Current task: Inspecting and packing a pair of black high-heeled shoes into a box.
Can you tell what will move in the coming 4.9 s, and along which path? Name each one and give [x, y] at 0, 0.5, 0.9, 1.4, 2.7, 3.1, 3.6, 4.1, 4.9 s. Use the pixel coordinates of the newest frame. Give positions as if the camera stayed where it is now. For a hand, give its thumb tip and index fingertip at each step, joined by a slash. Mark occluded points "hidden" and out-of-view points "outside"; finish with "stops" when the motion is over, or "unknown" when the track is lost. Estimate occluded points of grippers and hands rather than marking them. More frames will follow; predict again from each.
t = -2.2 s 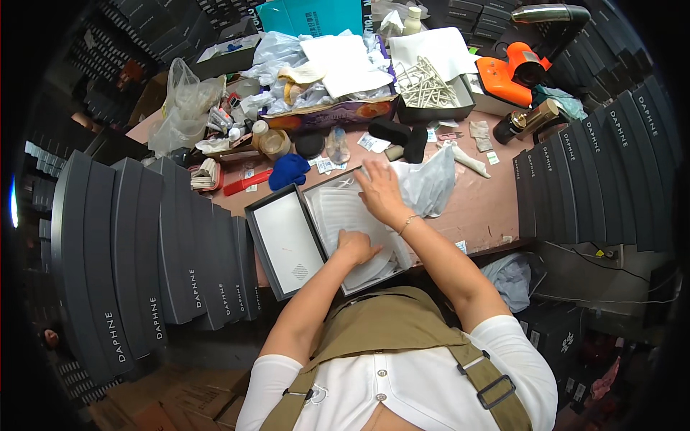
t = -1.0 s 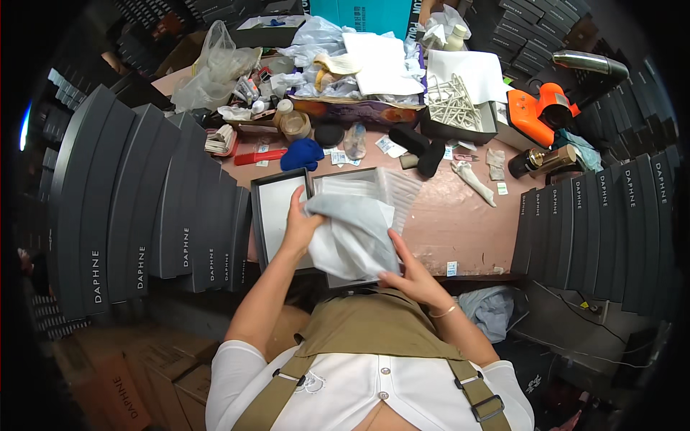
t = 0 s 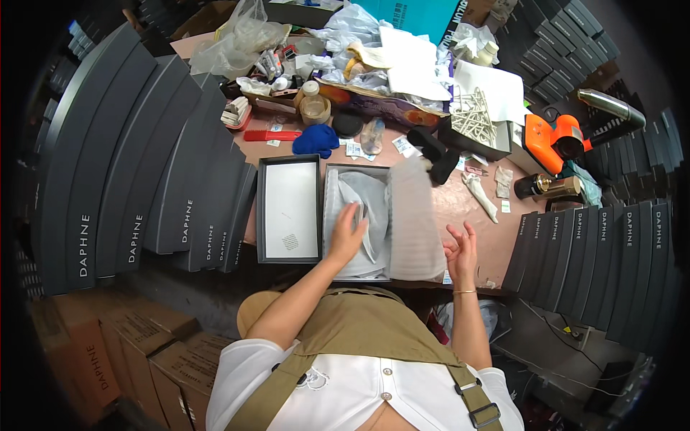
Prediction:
gray DAPHNE shoebox lid: [290, 209] [284, 200] [386, 220] [371, 234] hidden hidden hidden hidden hidden
white ribbed foam sheet: [414, 221] [358, 208] hidden hidden hidden hidden hidden hidden hidden
gray shoebox base: [101, 163] [101, 163] [101, 163] [101, 163] [101, 163] [119, 142] [302, 220] [378, 226] [381, 215]
gray DAPHNE shoebox lid: [67, 153] [67, 153] [67, 153] [67, 153] [67, 153] [80, 121] [313, 205] [385, 214] [296, 194]
left hand: [360, 221]/[353, 205] [309, 246]/[302, 235] [327, 251]/[321, 232] [318, 227]/[329, 227] [551, 380]/[604, 364] unknown
right hand: [450, 235]/[445, 227] [343, 250]/[345, 210] [392, 220]/[411, 201] [375, 221]/[389, 202] unknown

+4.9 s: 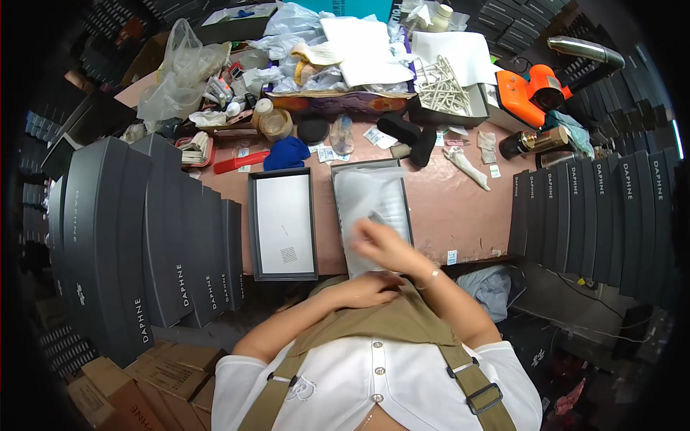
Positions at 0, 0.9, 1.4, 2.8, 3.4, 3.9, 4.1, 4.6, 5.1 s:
white ribbed foam sheet: [367, 208] [315, 219] [308, 220] [361, 242] [374, 206] stops
shoe wrapped in a white bag: hidden [427, 254] [454, 215] stops
black high-heeled shoe: hidden [369, 196] [370, 192] [365, 199] [376, 199] [383, 211] [377, 201] [401, 216] [355, 218]
white shoe dust bag: hidden [369, 196] [371, 192] [366, 199] [371, 202] [382, 216] [383, 239] [250, 195] [301, 209]
white shoe support stick: hidden hidden hidden hidden hidden hidden hidden [414, 215] [368, 235]
white toe stuffing: hidden hidden hidden hidden hidden hidden hidden [385, 205] [362, 216]
left hand: [389, 288]/[396, 275] [339, 213]/[335, 203] [366, 241]/[363, 223] [340, 219]/[337, 209] [359, 215]/[368, 216] [367, 223]/[394, 235] [367, 235]/[379, 229] [239, 237]/[235, 225] [353, 218]/[341, 200]
right hand: [359, 247]/[362, 240] [438, 257]/[422, 240] [388, 219]/[388, 203] [395, 222]/[401, 205] [387, 199]/[379, 176] [383, 276]/[382, 269] [414, 276]/[412, 267] [439, 217]/[432, 208] [370, 242]/[371, 229]

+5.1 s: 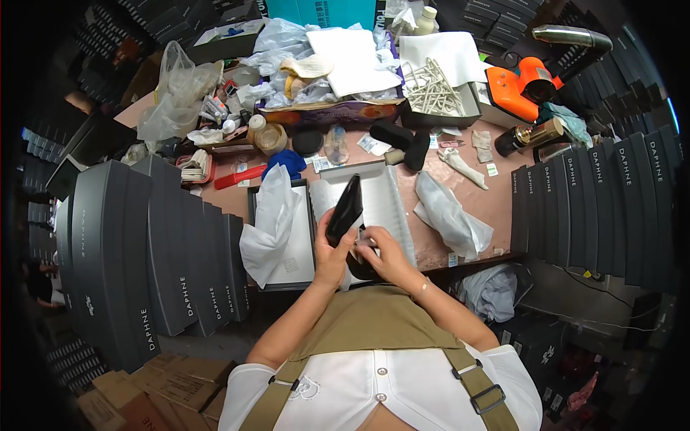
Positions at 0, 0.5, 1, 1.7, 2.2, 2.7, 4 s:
black high-heeled shoe: [349, 226] [333, 231] [354, 234] [346, 259] [324, 257] [327, 258] [346, 275]
white shoe support stick: [363, 242] [343, 234] [377, 231] hidden hidden hidden hidden
white toe stuffing: [356, 224] [340, 223] [357, 213] [329, 237] [312, 241] [357, 229] [364, 189]
left hand: [347, 227]/[335, 209] [341, 236]/[324, 217] [344, 217]/[351, 211] [309, 240]/[337, 230] [290, 242]/[322, 235] [296, 242]/[327, 239] [318, 214]/[326, 208]
right hand: [365, 249]/[366, 236] [342, 240]/[349, 244] [368, 232]/[373, 245] [335, 246]/[339, 231] [342, 236]/[345, 229] [363, 235]/[362, 218] [334, 259]/[332, 250]

